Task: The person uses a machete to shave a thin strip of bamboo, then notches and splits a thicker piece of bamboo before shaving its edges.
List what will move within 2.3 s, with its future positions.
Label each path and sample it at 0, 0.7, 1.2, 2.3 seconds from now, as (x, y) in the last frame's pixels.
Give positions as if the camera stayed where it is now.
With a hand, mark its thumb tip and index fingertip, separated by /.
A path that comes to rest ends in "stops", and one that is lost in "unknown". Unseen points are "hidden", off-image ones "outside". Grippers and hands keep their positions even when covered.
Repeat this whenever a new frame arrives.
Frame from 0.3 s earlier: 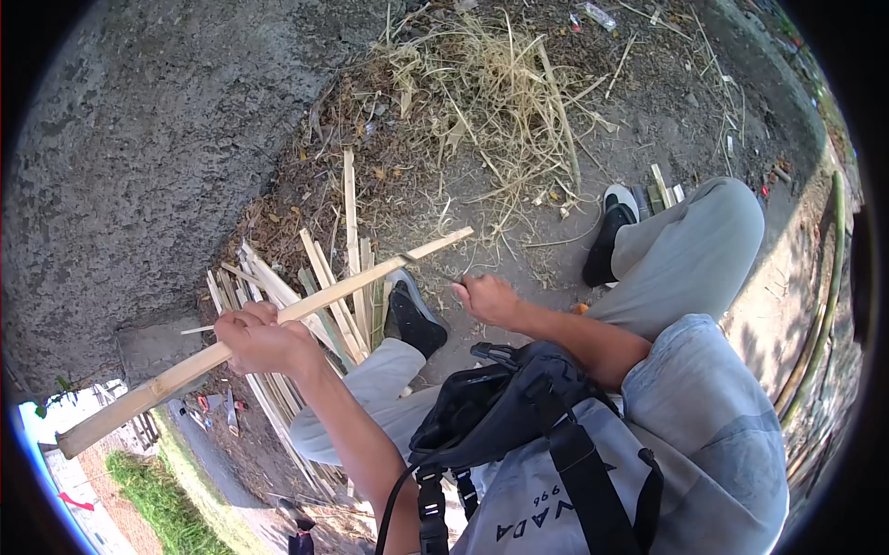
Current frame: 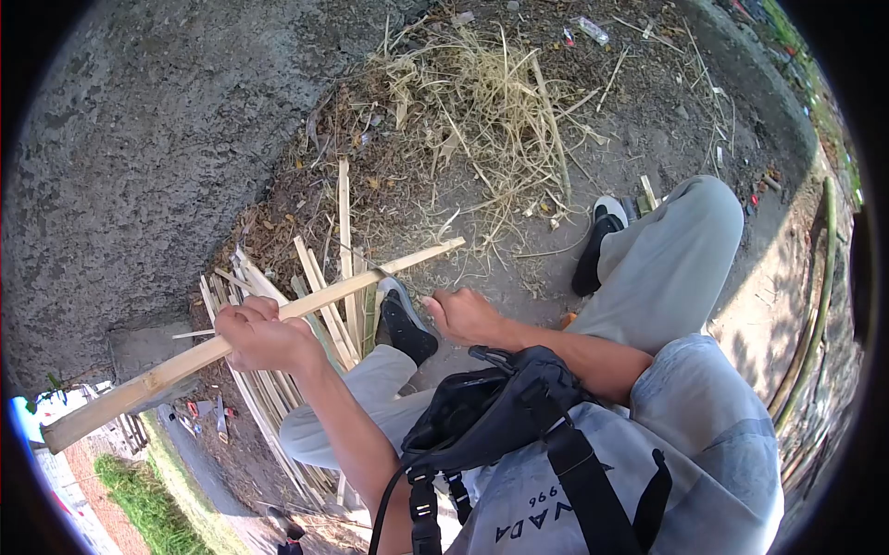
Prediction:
machete: (406, 287) (447, 268) (435, 275) (489, 268)
left hand: (226, 304)/(249, 315) (231, 288)/(249, 290) (241, 287)/(263, 303) (237, 287)/(258, 305)
right hand: (436, 296)/(449, 299) (462, 281)/(471, 294) (456, 285)/(466, 299) (490, 281)/(503, 308)

